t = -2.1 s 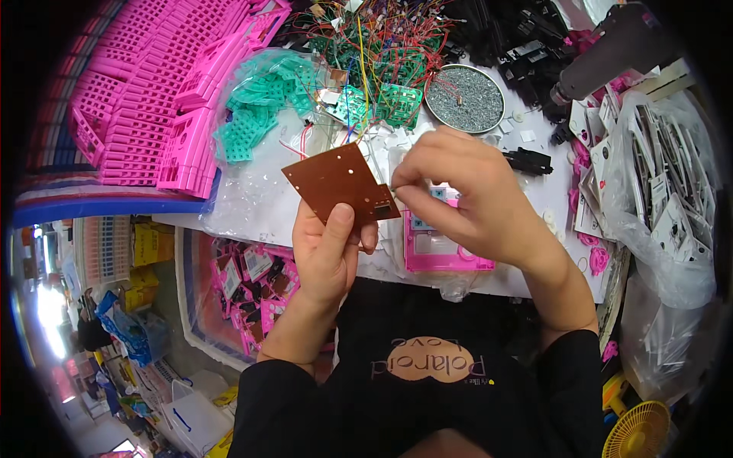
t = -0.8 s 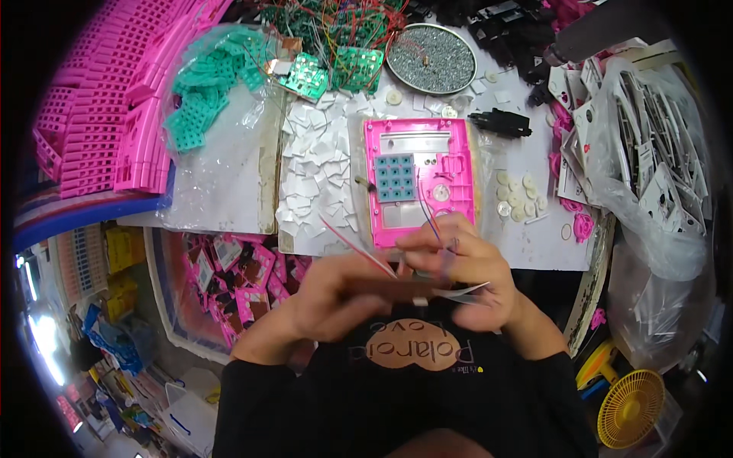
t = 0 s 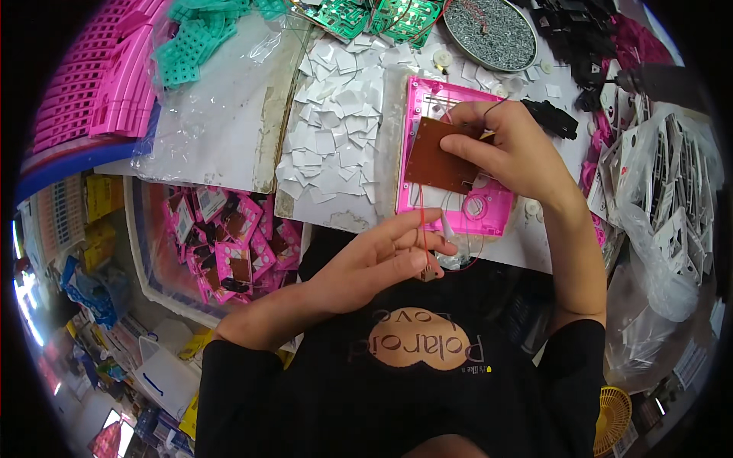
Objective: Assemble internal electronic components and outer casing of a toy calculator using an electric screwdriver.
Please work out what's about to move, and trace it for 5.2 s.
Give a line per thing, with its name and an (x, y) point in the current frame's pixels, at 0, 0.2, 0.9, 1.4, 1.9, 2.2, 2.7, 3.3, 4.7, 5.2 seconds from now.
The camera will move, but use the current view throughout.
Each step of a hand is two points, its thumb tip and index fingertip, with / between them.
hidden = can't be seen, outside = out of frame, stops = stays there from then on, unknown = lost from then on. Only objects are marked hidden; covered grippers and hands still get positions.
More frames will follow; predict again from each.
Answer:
gray electric screwdriver: (664, 85) (664, 85) (664, 85) (664, 85) (664, 85) (664, 85) (664, 85) (632, 178) (649, 211) (628, 195)
left hand: (424, 258)/(441, 212) (414, 278)/(429, 231) (420, 234)/(432, 172) (479, 40)/(467, 37) (494, 28)/(480, 24) (507, 30)/(493, 27) (453, 156)/(443, 151) (440, 175)/(442, 168) (452, 168)/(454, 160) (475, 40)/(465, 36)
right hand: (447, 144)/(445, 126) (442, 143)/(450, 126) (446, 200)/(449, 151) (420, 216)/(432, 150) (428, 212)/(436, 148) (434, 210)/(440, 148) (591, 174)/(600, 139) (630, 162)/(591, 126) (666, 239)/(625, 167) (627, 205)/(586, 155)

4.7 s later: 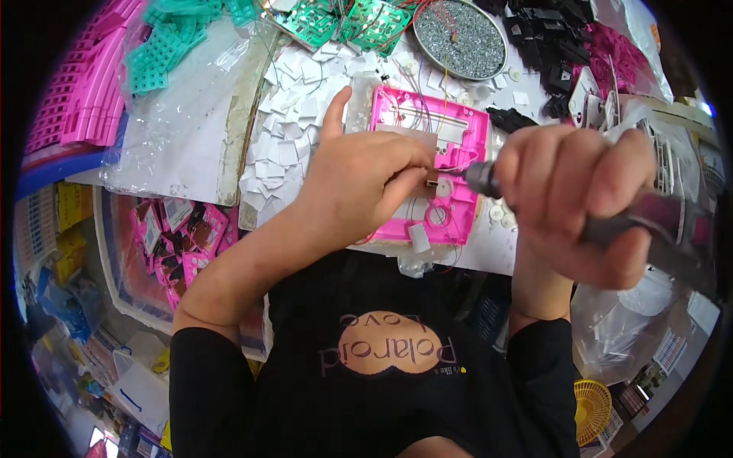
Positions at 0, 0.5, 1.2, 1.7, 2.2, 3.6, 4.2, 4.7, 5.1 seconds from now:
gray electric screwdriver: (613, 218) (591, 201) (570, 221) (539, 268) (562, 226) (580, 164) (581, 187) (577, 181) (569, 153)
left hand: (413, 178)/(415, 170) (441, 49)/(430, 45) (455, 28)/(449, 38) (370, 190)/(370, 182) (381, 199)/(381, 179) (394, 171)/(395, 147) (380, 171)/(382, 164) (384, 172)/(372, 165) (387, 199)/(373, 160)
right hand: (629, 249)/(587, 180) (588, 217)/(546, 168) (518, 238)/(495, 187) (413, 264)/(433, 227) (531, 280)/(489, 200) (582, 165)/(497, 94) (621, 262)/(547, 145) (593, 228)/(500, 131) (540, 158)/(475, 103)

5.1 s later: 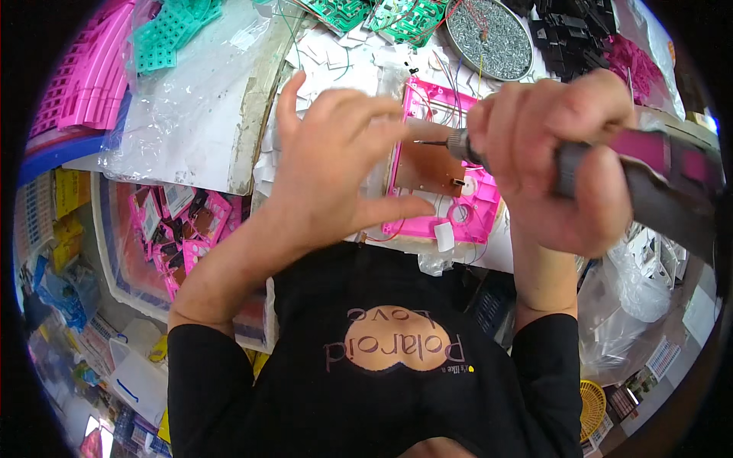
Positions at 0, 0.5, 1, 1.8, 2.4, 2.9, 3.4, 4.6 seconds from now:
gray electric screwdriver: (607, 174) (580, 141) (639, 102) (623, 73) stops
left hand: (416, 197)/(405, 156) (400, 216)/(399, 183) (376, 244)/(376, 235) (398, 194)/(403, 185) (404, 197)/(406, 191) (417, 190)/(413, 190) (400, 199)/(408, 193) (358, 223)/(355, 209)
right hand: (610, 192)/(559, 126) (440, 117)/(459, 114) (625, 143)/(652, 67) (428, 201)/(432, 188) (430, 207)/(443, 191) (426, 214)/(429, 203) (425, 224)/(419, 204) (423, 236)/(411, 200)

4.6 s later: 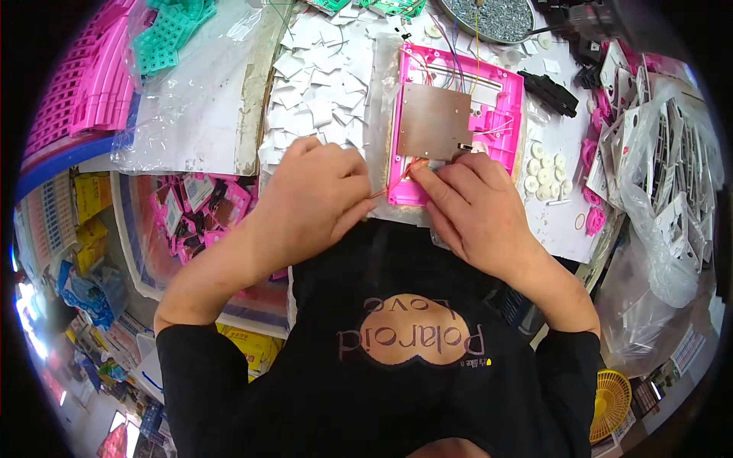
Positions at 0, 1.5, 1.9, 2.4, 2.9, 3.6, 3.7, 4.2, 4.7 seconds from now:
small white backing paper: hidden hidden (428, 112) (406, 107) (383, 102) stops
left hand: (365, 195)/(361, 181) (403, 117)/(403, 87) (430, 140)/(424, 73) (448, 182)/(468, 144) (422, 186)/(443, 177) (423, 186)/(443, 178) (423, 186)/(443, 178) (466, 179)/(466, 175) (481, 169)/(494, 154)
right hand: (435, 208)/(418, 169) (433, 217)/(423, 168) (434, 221)/(420, 186) (497, 175)/(492, 155) (486, 211)/(493, 209) (497, 222)/(499, 216) stops

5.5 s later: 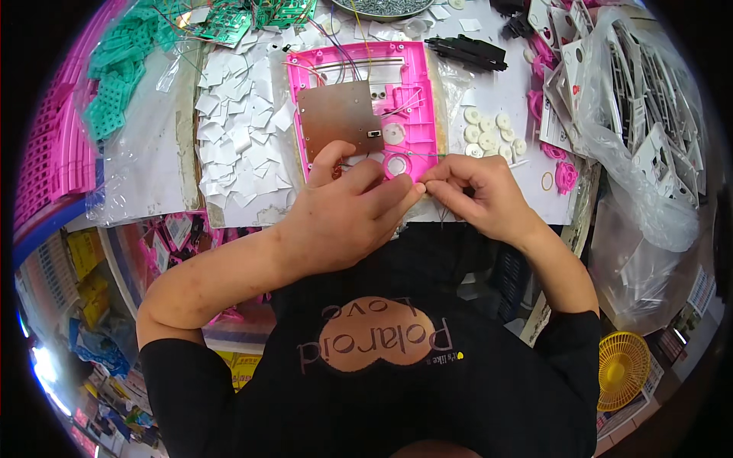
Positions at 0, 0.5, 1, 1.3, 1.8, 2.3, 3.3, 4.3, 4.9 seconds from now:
left hand: (385, 221)/(415, 189) (381, 209)/(404, 175) (286, 76)/(290, 64) (290, 62)/(292, 53) (291, 67)/(281, 60) (340, 51)/(329, 52) (348, 65)/(345, 59) (372, 86)/(361, 80) (386, 80)/(377, 78)
right hand: (431, 189)/(429, 185) (377, 77)/(404, 77) (340, 76)/(360, 63) (357, 73)/(377, 68) (350, 141)/(332, 128) (346, 178)/(323, 165) (389, 108)/(386, 98) (417, 111)/(409, 97) (398, 99)/(398, 88)

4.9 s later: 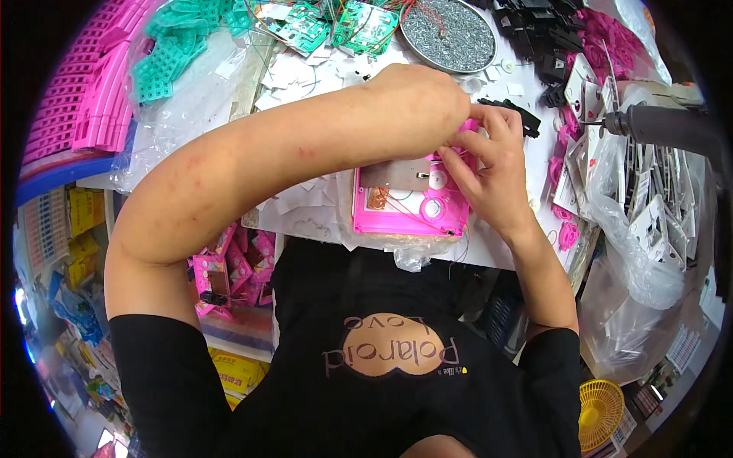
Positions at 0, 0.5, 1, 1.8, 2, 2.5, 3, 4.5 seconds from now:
long black plastic part: (518, 116) (518, 116) (518, 116) (518, 116) (518, 116) (518, 116) (518, 116) (439, 171)
left hand: (438, 128)/(430, 124) (428, 129)/(422, 123) (426, 129)/(426, 121) (416, 118)/(412, 113) (418, 120)/(411, 111) (367, 23)/(355, 21) (402, 97)/(393, 84) (399, 135)/(394, 127)
right hand: (446, 148)/(448, 139) (444, 148)/(449, 140) (447, 146)/(448, 137) (443, 170)/(437, 143) (439, 171)/(435, 138) (445, 184)/(439, 146) (449, 145)/(452, 122) (465, 189)/(460, 139)

